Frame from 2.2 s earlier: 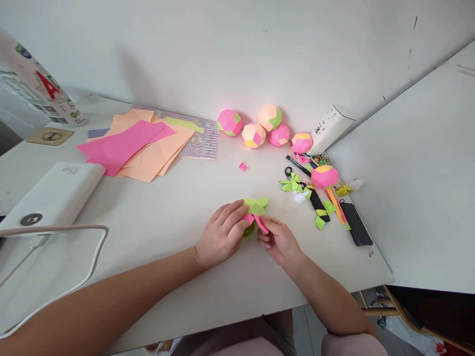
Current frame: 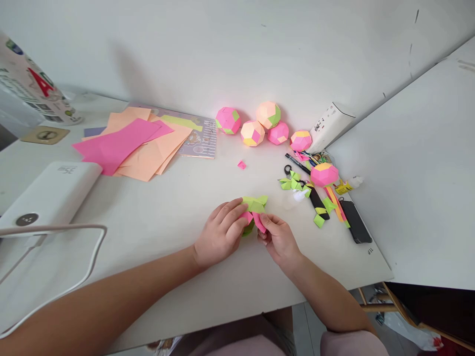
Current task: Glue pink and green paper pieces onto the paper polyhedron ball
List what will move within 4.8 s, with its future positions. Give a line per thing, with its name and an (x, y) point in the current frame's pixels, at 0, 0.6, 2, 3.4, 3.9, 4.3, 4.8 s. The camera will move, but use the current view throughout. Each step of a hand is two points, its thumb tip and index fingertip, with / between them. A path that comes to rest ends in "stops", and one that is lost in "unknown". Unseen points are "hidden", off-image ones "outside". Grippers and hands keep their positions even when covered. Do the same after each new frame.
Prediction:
right hand: (260, 213)/(261, 223) (259, 212)/(261, 222) (259, 213)/(262, 226) (258, 214)/(263, 228) (258, 214)/(262, 226) (257, 215)/(258, 223) (256, 218)/(263, 233)

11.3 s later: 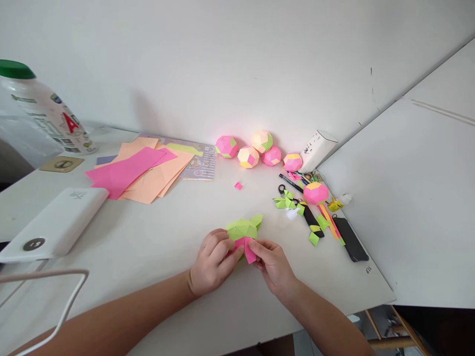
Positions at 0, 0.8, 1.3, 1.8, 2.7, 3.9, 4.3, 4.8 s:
unfinished green and pink paper polyhedron ball: (242, 241) (241, 243) (242, 244) (243, 250) (244, 268) (248, 273) (250, 274) (251, 269)
left hand: (237, 247)/(246, 250) (238, 250)/(249, 254) (233, 242)/(242, 242) (237, 235)/(241, 238) (236, 247)/(245, 251) (237, 261)/(250, 263) (238, 265)/(254, 262) (239, 265)/(248, 270)
right hand: (250, 241)/(251, 253) (249, 242)/(255, 257) (263, 247)/(258, 251) (259, 247)/(253, 228) (262, 246)/(246, 247) (265, 253)/(249, 256) (261, 260)/(253, 260) (263, 262)/(254, 261)

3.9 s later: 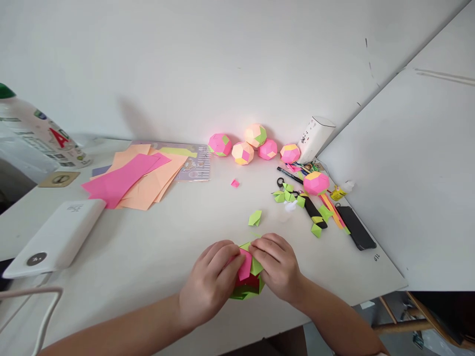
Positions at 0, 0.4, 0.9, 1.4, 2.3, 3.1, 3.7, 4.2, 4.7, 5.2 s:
unfinished green and pink paper polyhedron ball: (246, 271) (247, 272) (247, 267) (247, 266) (248, 277) (251, 250) (272, 223) (254, 235) (247, 243) (243, 234)
left hand: (234, 260)/(247, 260) (235, 264)/(250, 260) (235, 264)/(243, 268) (236, 273)/(244, 283) (248, 240)/(264, 255) (228, 223)/(246, 219) (241, 231)/(236, 239) (234, 220)/(246, 226) (236, 232)/(249, 222) (231, 224)/(242, 215)
right hand: (262, 250)/(246, 253) (258, 257)/(249, 257) (259, 259)/(249, 259) (261, 256)/(249, 260) (254, 253)/(248, 259) (260, 232)/(257, 226) (269, 212)/(261, 220) (259, 225)/(258, 222) (258, 230)/(257, 224) (266, 234)/(266, 221)

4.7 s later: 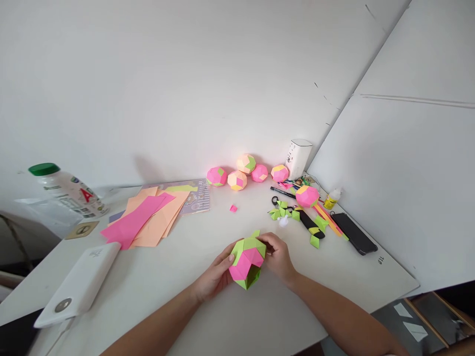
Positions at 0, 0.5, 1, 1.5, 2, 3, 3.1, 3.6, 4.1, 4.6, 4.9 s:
unfinished green and pink paper polyhedron ball: (247, 262) (242, 254) (244, 255) (248, 258) (256, 250) (260, 248) (259, 248) (252, 254) (248, 266) stops
left hand: (235, 252)/(247, 241) (230, 246)/(240, 236) (233, 250)/(242, 237) (237, 261)/(245, 241) (242, 269)/(247, 245) (242, 260)/(244, 257) (241, 256)/(244, 255) (238, 254)/(245, 241) (246, 278)/(246, 240) (246, 274)/(241, 240) (245, 269)/(239, 239)
right hand: (256, 248)/(254, 242) (263, 250)/(260, 237) (260, 250)/(255, 247) (263, 250)/(256, 254) (268, 238)/(266, 239) (264, 236)/(264, 240) (263, 238)/(265, 239) (264, 246)/(260, 246) (257, 262)/(250, 263) (255, 259)/(253, 256) (255, 256)/(261, 261)

